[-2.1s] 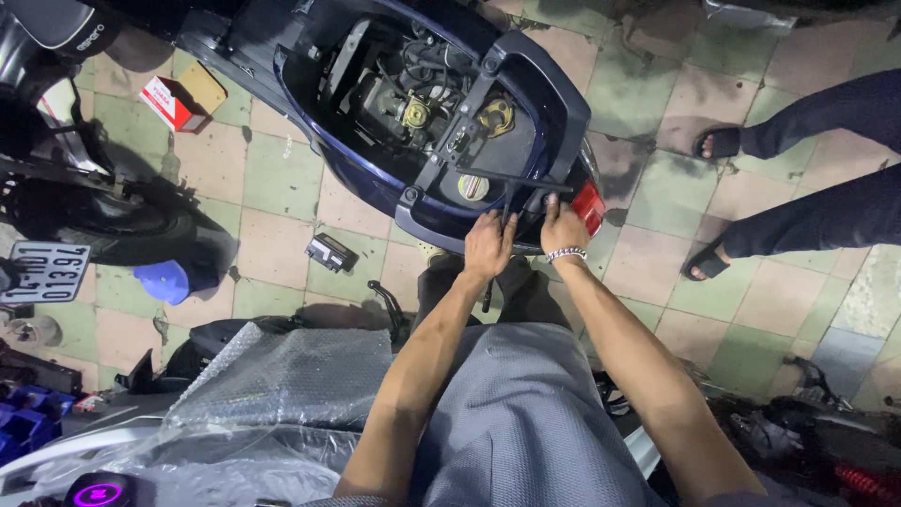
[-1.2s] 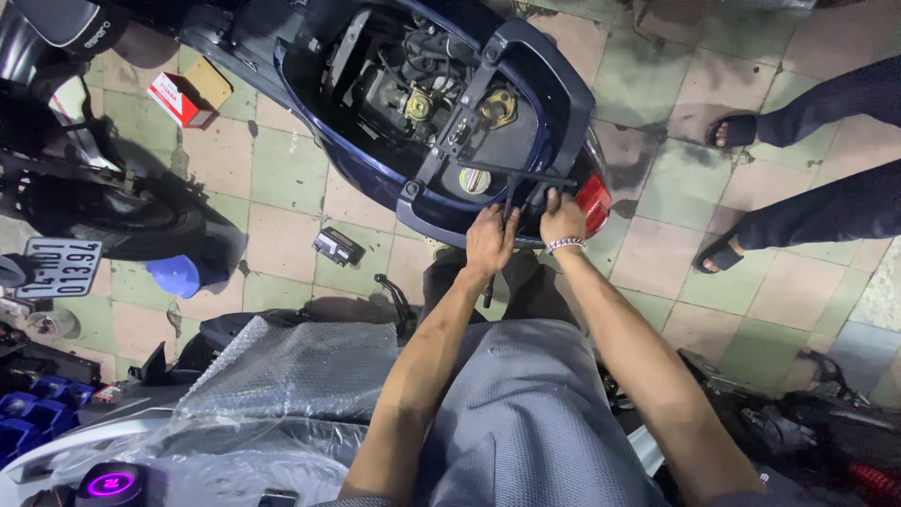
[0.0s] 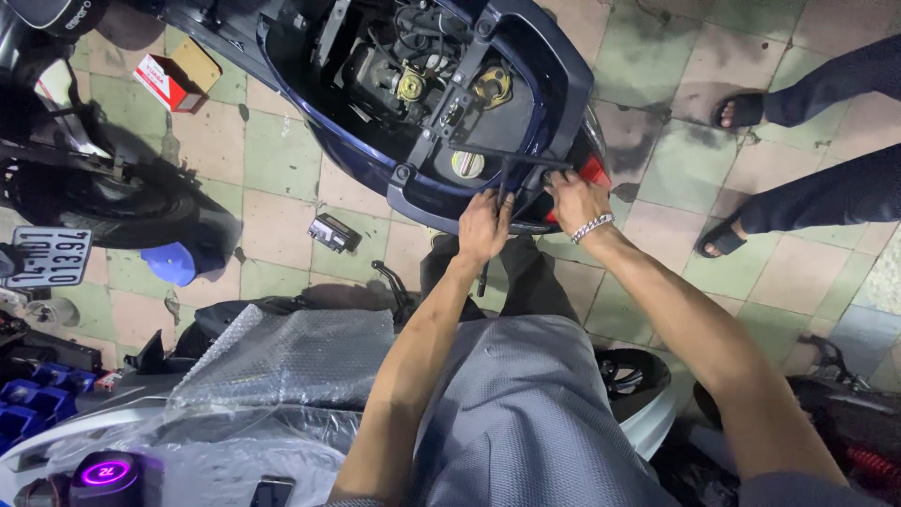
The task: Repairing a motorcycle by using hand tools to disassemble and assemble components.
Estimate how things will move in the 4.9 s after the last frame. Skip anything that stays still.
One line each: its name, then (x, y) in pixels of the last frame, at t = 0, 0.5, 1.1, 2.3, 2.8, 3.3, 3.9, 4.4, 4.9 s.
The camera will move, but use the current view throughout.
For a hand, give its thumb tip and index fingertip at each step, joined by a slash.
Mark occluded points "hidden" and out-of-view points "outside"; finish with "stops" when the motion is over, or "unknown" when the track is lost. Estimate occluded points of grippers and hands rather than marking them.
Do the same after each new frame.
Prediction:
black T-handle socket wrench: (501, 192) (500, 191) (592, 231) (543, 261) (560, 269) (566, 295) (558, 248) (533, 238) (533, 237)
left hand: (511, 196)/(502, 215) (510, 196)/(501, 217) (619, 254)/(606, 227) (542, 197)/(547, 183) (542, 193)/(549, 180) (553, 192)/(557, 186) (561, 202)/(559, 202) (397, 184)/(384, 168) (405, 184)/(394, 167)
right hand: (551, 189)/(553, 182) (543, 180)/(555, 189) (564, 271)/(548, 284) (505, 302)/(490, 304) (517, 306)/(499, 310) (538, 272)/(521, 287) (522, 248)/(496, 248) (506, 245)/(478, 254) (497, 241)/(467, 244)

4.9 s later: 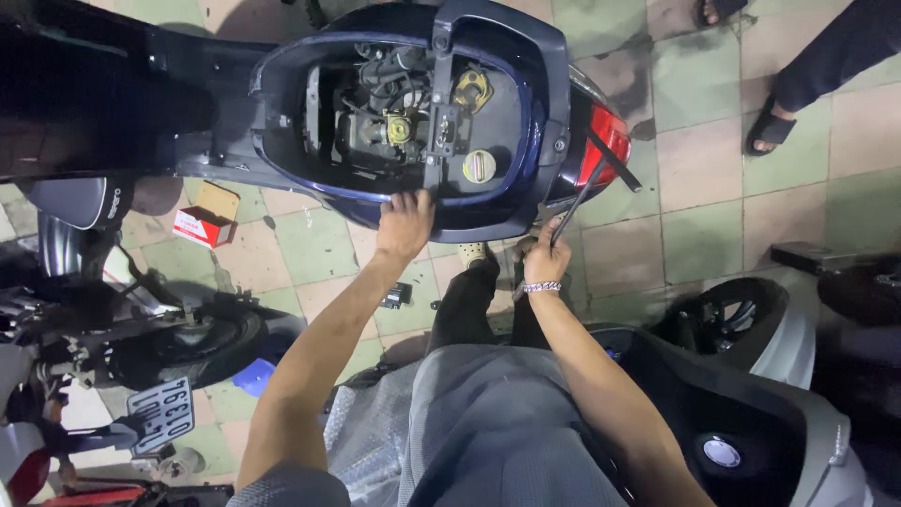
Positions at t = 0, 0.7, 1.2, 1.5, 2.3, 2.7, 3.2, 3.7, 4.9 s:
black T-handle socket wrench: (580, 197) (572, 198) (570, 195) (571, 195) (570, 195) (567, 193) (613, 201) (619, 202) (623, 221)
small dark bolt: hidden hidden hidden hidden hidden hidden hidden (507, 135) (574, 137)
left hand: (434, 205)/(417, 195) (436, 205)/(414, 203) (431, 208)/(420, 199) (432, 204)/(416, 200) (429, 212)/(420, 201) (446, 159)/(423, 163) (493, 121)/(488, 98) (523, 137)/(519, 126) (578, 136)/(581, 135)
right hand: (546, 218)/(518, 235) (548, 215)/(523, 244) (549, 219)/(529, 240) (547, 217)/(525, 244) (551, 214)/(524, 231) (548, 218)/(533, 236) (586, 225)/(568, 246) (596, 227)/(576, 250) (604, 247)/(587, 269)

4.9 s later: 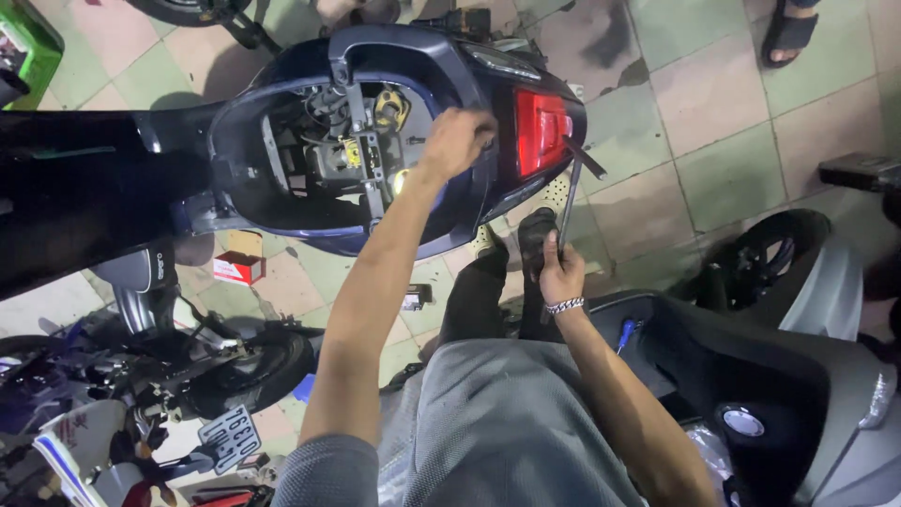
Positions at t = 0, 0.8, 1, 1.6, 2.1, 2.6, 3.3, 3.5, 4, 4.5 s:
black T-handle socket wrench: (569, 204) (538, 193) (536, 191) (541, 187) (552, 198) (534, 200) (544, 185) (522, 190) (522, 199) (615, 218)
left hand: (491, 133)/(495, 132) (494, 148)/(498, 135) (496, 152)/(502, 138) (495, 152)/(500, 138) (494, 150)/(499, 135) (494, 146)/(499, 134) (461, 204)/(466, 196) (465, 219)/(469, 212) (469, 226)/(472, 221) (534, 183)/(542, 191)
right hand: (554, 235)/(542, 261) (545, 232)/(539, 244) (541, 230)/(541, 249) (546, 227)/(542, 241) (547, 234)/(543, 237) (535, 232)/(534, 240) (538, 224)/(534, 228) (522, 225)/(522, 233) (522, 230)/(522, 236) (552, 201)/(560, 201)

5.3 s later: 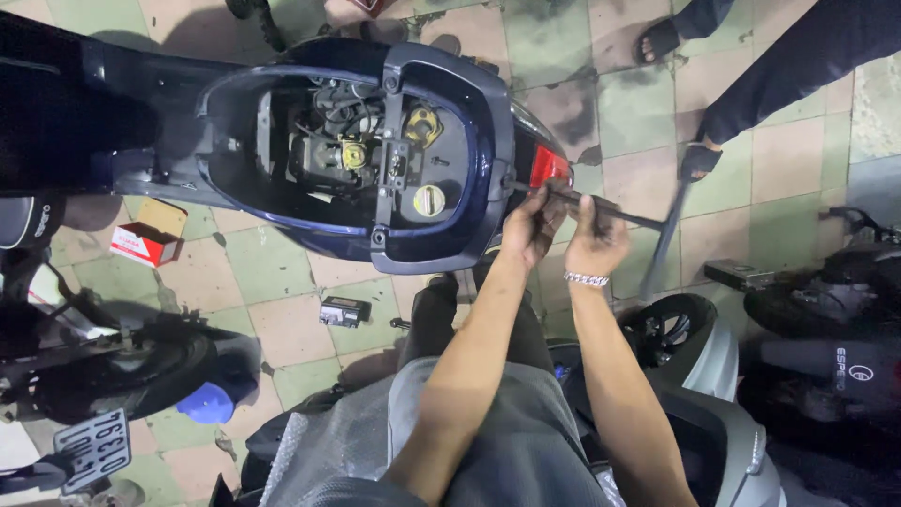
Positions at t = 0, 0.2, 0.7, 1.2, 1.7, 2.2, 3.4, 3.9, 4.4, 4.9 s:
black T-handle socket wrench: (608, 213) (600, 207) (585, 204) (586, 195) (590, 198) (592, 200) (603, 192) (632, 173) (560, 308) (571, 203)
small dark bolt: (441, 162) (441, 162) (441, 162) (441, 162) (441, 162) (441, 162) (441, 162) (406, 167) (367, 173) (321, 179)
left hand: (550, 184)/(551, 188) (555, 177)/(553, 193) (531, 190)/(523, 218) (492, 210)/(515, 211) (532, 182)/(549, 188) (542, 169)/(547, 186) (549, 174)/(557, 178) (440, 142)/(449, 146) (436, 146)/(438, 137) (335, 175)/(327, 169)
right hand: (582, 197)/(588, 207) (577, 195)/(597, 189) (574, 199)/(581, 198) (578, 193)/(586, 191) (567, 201)/(586, 199) (707, 231)/(657, 214) (700, 210)/(720, 170) (745, 159)/(755, 155) (609, 266)/(628, 285) (656, 210)/(648, 215)

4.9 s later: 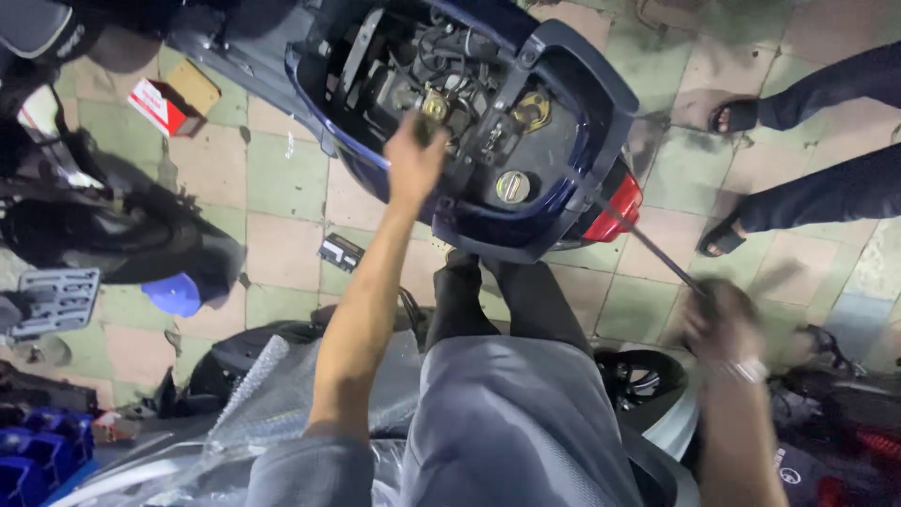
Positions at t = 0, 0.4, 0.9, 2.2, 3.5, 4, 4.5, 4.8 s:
black T-handle socket wrench: (650, 246) (562, 143) (547, 134) (547, 134) (547, 134) (547, 134) (547, 134) (521, 114)
small dark bolt: (424, 130) (388, 231) (392, 194) hidden hidden hidden hidden hidden
left hand: (442, 132)/(433, 122) (407, 228)/(405, 221) (407, 198)/(401, 187) (445, 203)/(444, 196) (443, 204)/(445, 201) (443, 207)/(447, 204) (449, 210)/(453, 208) (450, 210)/(443, 190)
right hand: (722, 283)/(709, 284) (602, 159)/(609, 165) (478, 240)/(513, 212) (434, 241)/(471, 199) (433, 242)/(472, 202) (438, 246)/(471, 201) (437, 243)/(472, 195) (555, 150)/(563, 128)

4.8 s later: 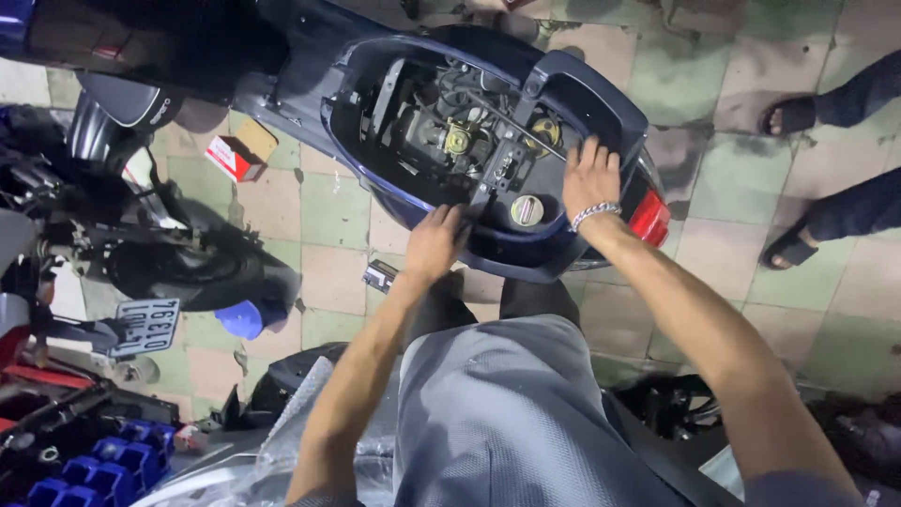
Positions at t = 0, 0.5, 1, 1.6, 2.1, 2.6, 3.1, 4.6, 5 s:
black T-handle socket wrench: (532, 137) (515, 193) (465, 224) (433, 254) (440, 229) (444, 234) (448, 272) (430, 273) (449, 269)
left hand: (468, 233)/(461, 214) (443, 209)/(417, 157) (464, 245)/(459, 239) (457, 246)/(448, 247) (461, 242)/(459, 235) (462, 237)/(456, 237) (461, 251)/(467, 244) (389, 314)/(392, 297) (527, 310)/(521, 303)
right hand: (571, 168)/(576, 146) (537, 246)/(561, 205) (438, 250)/(456, 263) (411, 272)/(423, 261) (420, 246)/(432, 238) (409, 259)/(426, 262) (425, 315)/(441, 287) (423, 249)/(431, 253) (427, 243)/(442, 249)

